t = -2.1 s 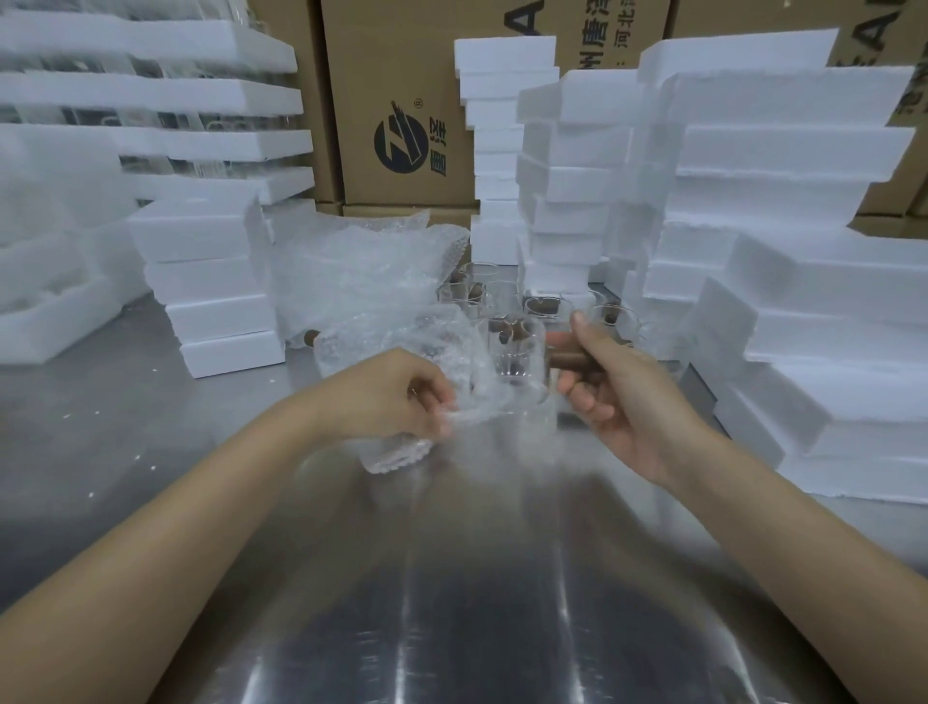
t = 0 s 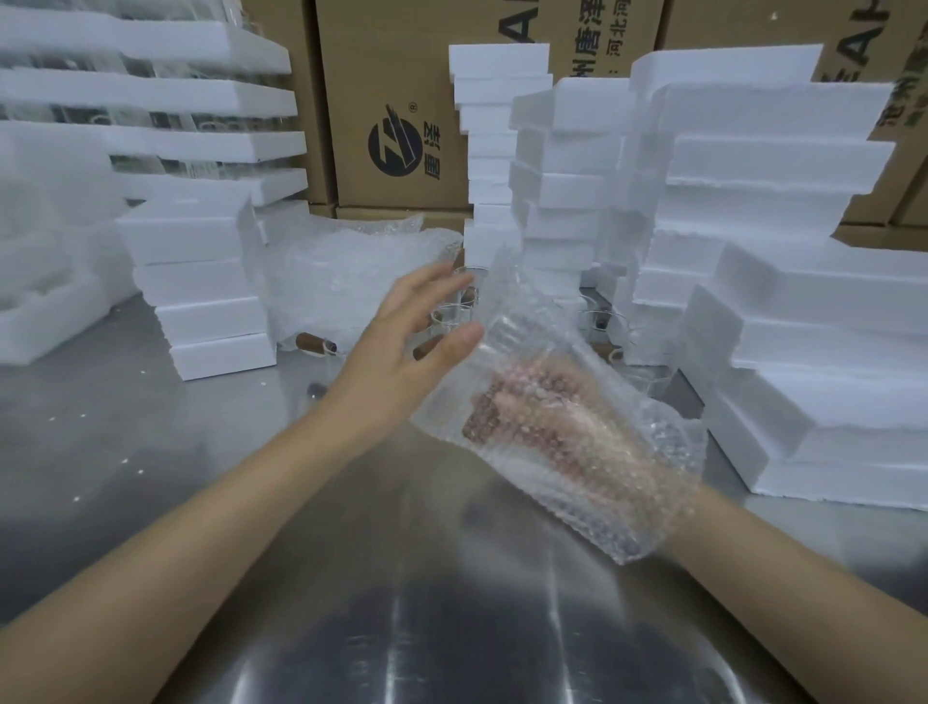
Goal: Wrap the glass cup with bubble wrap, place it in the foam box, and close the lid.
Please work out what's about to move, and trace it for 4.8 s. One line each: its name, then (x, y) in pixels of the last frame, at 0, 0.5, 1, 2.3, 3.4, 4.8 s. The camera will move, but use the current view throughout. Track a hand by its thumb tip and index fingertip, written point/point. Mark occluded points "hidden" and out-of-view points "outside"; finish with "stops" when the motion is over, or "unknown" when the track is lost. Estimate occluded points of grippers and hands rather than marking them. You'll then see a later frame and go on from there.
glass cup with wooden handle: hidden (500, 357) (459, 343) (524, 380) (540, 389) (507, 384)
bubble wrap bag: (566, 421) (555, 422) (513, 362) (535, 373) (540, 394) (506, 384)
left hand: (478, 319)/(479, 266) (503, 339)/(502, 296) (476, 304)/(434, 307) (522, 371)/(514, 341) (549, 388)/(528, 314) (497, 384)/(511, 337)

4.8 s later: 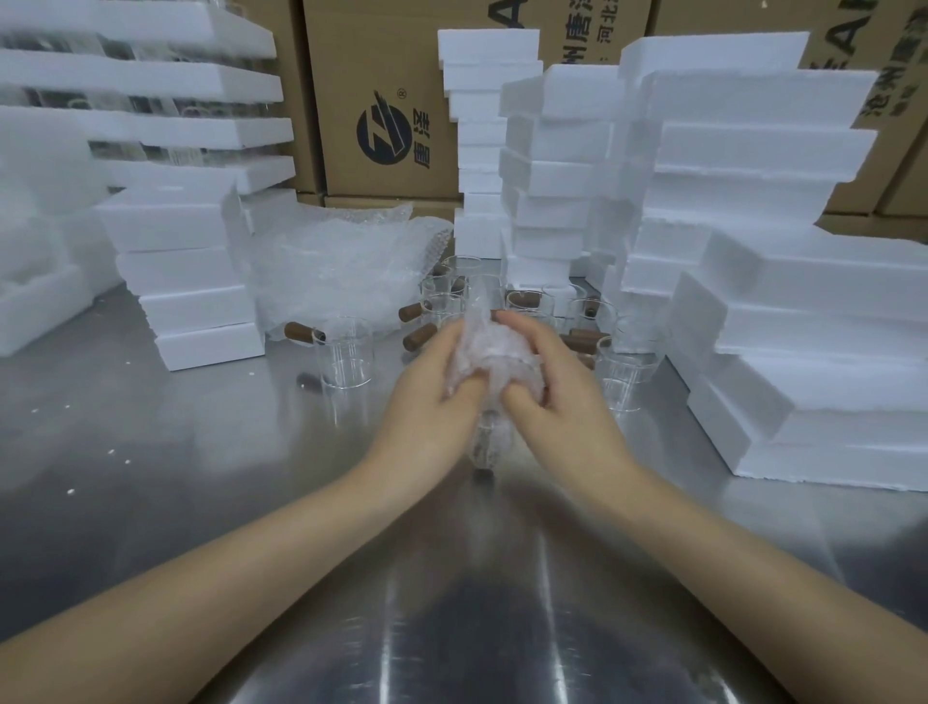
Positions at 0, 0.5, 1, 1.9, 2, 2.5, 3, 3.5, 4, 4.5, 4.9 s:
glass cup with wooden handle: (496, 370) (455, 355) (474, 378) (466, 371) (466, 368) (468, 414) (475, 411) stops
bubble wrap bag: (494, 370) (455, 357) (478, 384) (473, 374) (475, 369) (471, 410) (482, 405) (495, 405) (489, 400) (481, 406) (479, 407)
left hand: (486, 370)/(500, 324) (453, 346)/(464, 327) (461, 344)/(503, 314) (440, 347)/(467, 337) (462, 340)/(474, 354) (453, 412)/(460, 348) (495, 409)/(493, 386) (525, 445)/(468, 420) (508, 436)/(470, 386) (489, 415)/(438, 424) (515, 400)/(459, 419)
right hand: (504, 386)/(491, 315) (453, 404)/(473, 290) (458, 418)/(466, 321) (468, 406)/(477, 319) (480, 394)/(485, 321) (501, 409)/(476, 363) (504, 395)/(489, 357) (502, 420)/(483, 355) (532, 390)/(504, 354) (502, 420)/(500, 375) (521, 394)/(512, 379)

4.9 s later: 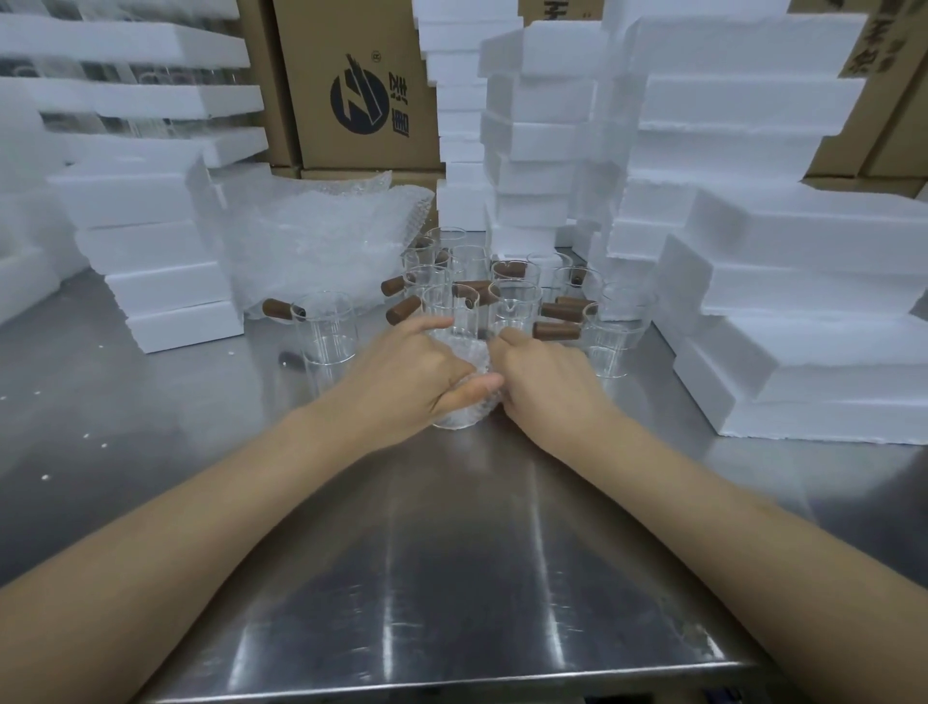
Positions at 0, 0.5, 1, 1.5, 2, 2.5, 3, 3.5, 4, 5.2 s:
glass cup with wooden handle: (463, 382) (479, 370) (467, 367) (363, 263) (442, 312) (435, 319) (428, 351) (411, 343) stops
bubble wrap bag: (464, 377) (494, 364) (484, 362) (372, 255) (450, 307) (444, 314) (438, 347) (417, 341) stops
white foam box base: (800, 229) (829, 235) (814, 77) (602, 164) (481, 357) (469, 376) (461, 385) (453, 385) (444, 377) (444, 377)
left hand: (499, 368)/(444, 389) (510, 358)/(461, 401) (503, 388)/(434, 393) (381, 236)/(334, 309) (467, 323)/(406, 360) (458, 341)/(394, 366) (472, 331)/(437, 374) (378, 248)/(378, 349) (399, 288)/(398, 363) (335, 308)/(332, 301)
right hand: (507, 363)/(497, 348) (699, 243)/(734, 194) (767, 137)/(844, 77) (722, 187)/(749, 125) (567, 306)/(546, 287) (548, 327)/(526, 331) (541, 351)/(528, 321) (540, 349)/(528, 327) (520, 348)/(496, 325) (512, 339)/(504, 315)

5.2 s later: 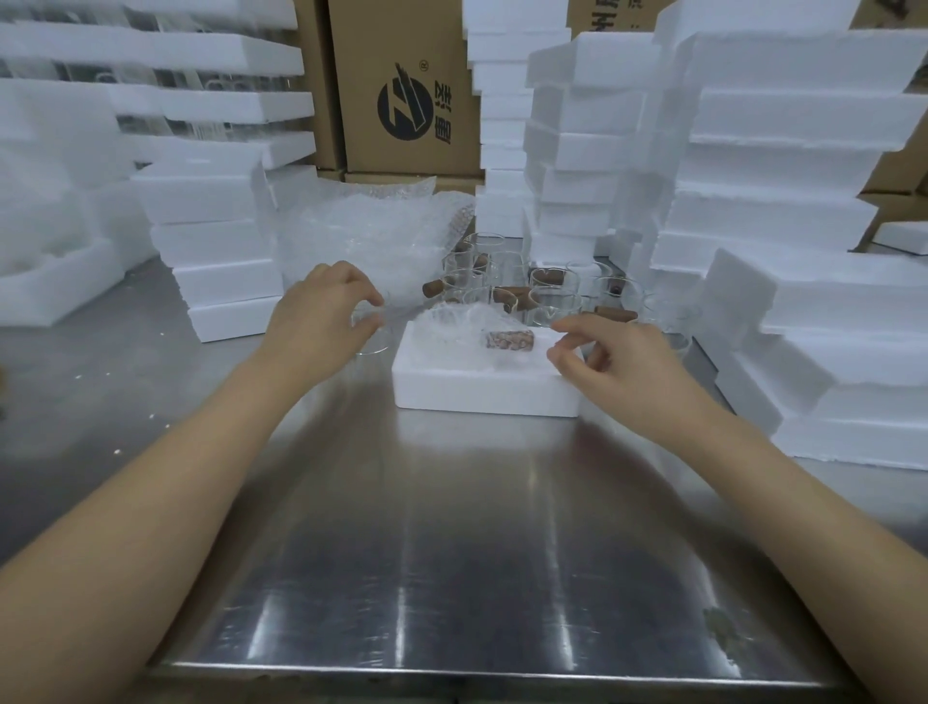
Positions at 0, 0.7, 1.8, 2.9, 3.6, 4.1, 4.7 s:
glass cup with wooden handle: (458, 337) (480, 332) hidden hidden hidden hidden hidden
bubble wrap bag: (464, 335) (492, 327) hidden hidden hidden hidden hidden
white foam box base: (487, 376) (487, 376) (487, 376) (500, 385) (485, 389) (453, 388) (388, 409)
white foam box lid: (826, 292) (850, 298) (502, 302) (500, 325) (498, 325) (468, 325) (405, 350)
left hand: (381, 307)/(378, 300) (500, 327)/(472, 330) (446, 328)/(434, 248) (434, 381)/(425, 283) (437, 383)/(427, 284) (398, 379)/(406, 287) (153, 176)/(102, 164)
right hand: (554, 346)/(547, 322) (755, 318)/(770, 280) (583, 290)/(571, 262) (566, 314)/(553, 302) (569, 329)/(551, 302) (540, 414)/(547, 278) (483, 449)/(493, 320)

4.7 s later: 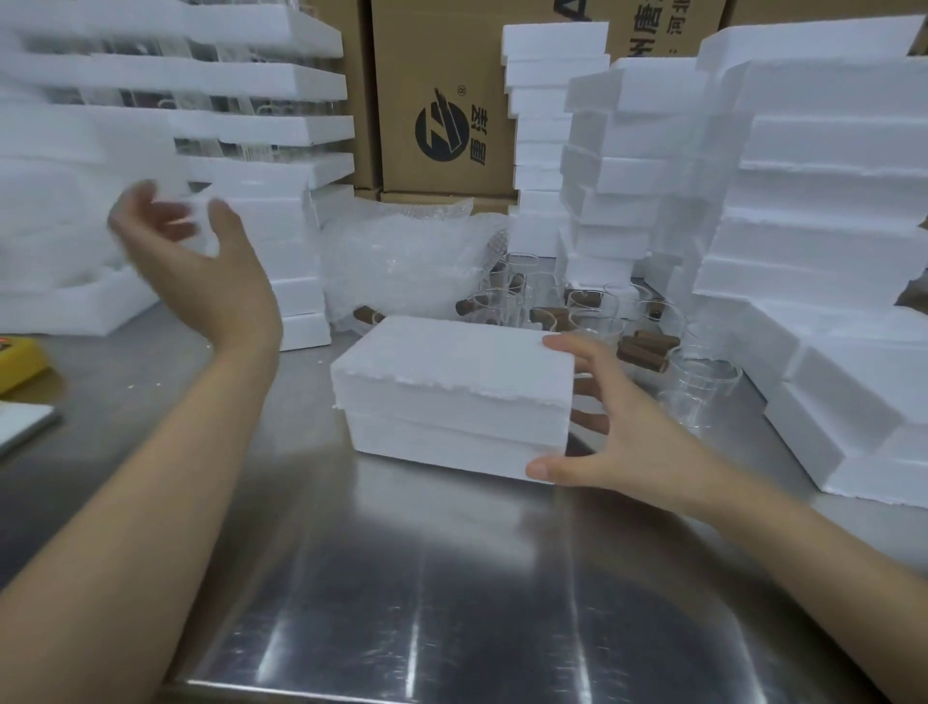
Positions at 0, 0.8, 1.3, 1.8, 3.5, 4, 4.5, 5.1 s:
white foam box base: (452, 440) (448, 446) (444, 450) (441, 438) hidden hidden (375, 154) (375, 154)
white foam box lid: (454, 375) (453, 381) (453, 388) (453, 380) hidden hidden (374, 118) (374, 118)
short stack of white foam boxes: (276, 264) (283, 244) (346, 227) (363, 228) stops
glass cup with wooden handle: hidden hidden (522, 320) (522, 320) (522, 320) (522, 320) (522, 320) (538, 352)
left hand: (218, 200)/(171, 189) (352, 305)/(228, 266) (369, 294)/(292, 236) (350, 256)/(278, 248) unknown
right hand: (528, 478)/(541, 345) (521, 462)/(537, 342) (509, 459)/(517, 347) (511, 439)/(529, 339) (540, 434)/(512, 385) (542, 431)/(509, 409) (557, 401)/(533, 382) (580, 368)/(574, 336)

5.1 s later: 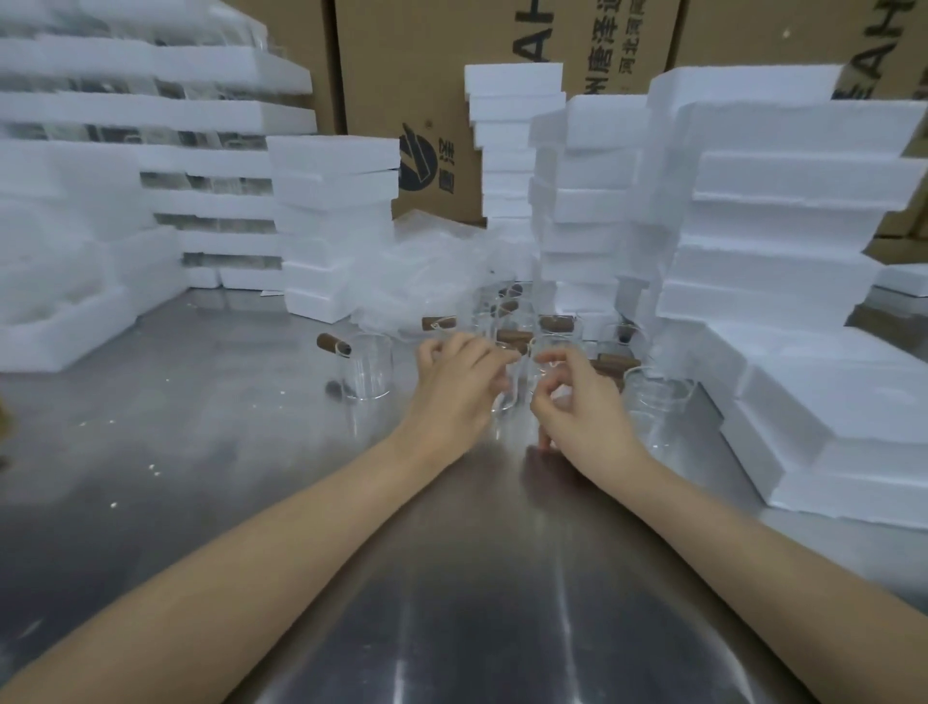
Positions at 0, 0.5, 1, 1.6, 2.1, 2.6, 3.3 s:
glass cup with wooden handle: (496, 377) (541, 338) (537, 336) (524, 311) (526, 331) (507, 346) (514, 343)
left hand: (499, 374)/(514, 352) (519, 354)/(553, 354) (549, 383)/(514, 311) (536, 369)/(482, 288) (528, 368)/(488, 284) (441, 307)/(456, 291) (464, 283)/(469, 251)
right hand: (539, 392)/(532, 360) (509, 385)/(549, 307) (537, 373)/(559, 313) (553, 352)/(549, 335) (524, 375)/(499, 393) (553, 365)/(537, 353) (564, 349)/(544, 350)

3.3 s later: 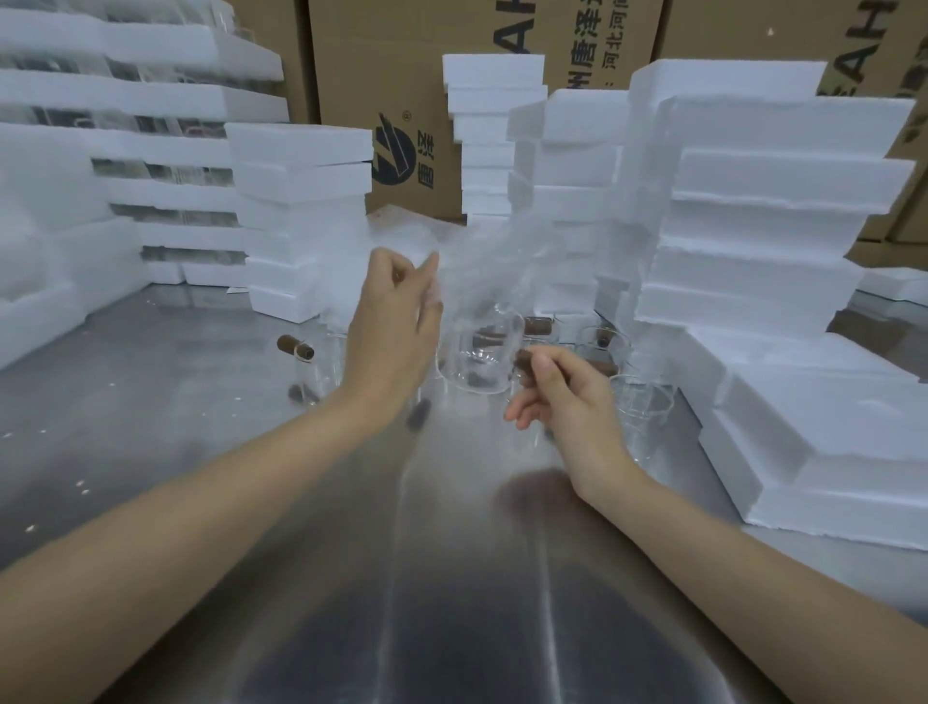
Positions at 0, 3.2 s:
glass cup with wooden handle: (480, 350) (439, 335)
bubble wrap bag: (486, 276) (477, 333)
left hand: (430, 284)/(436, 249) (412, 307)/(404, 336)
right hand: (535, 356)/(514, 357) (571, 325)/(551, 308)

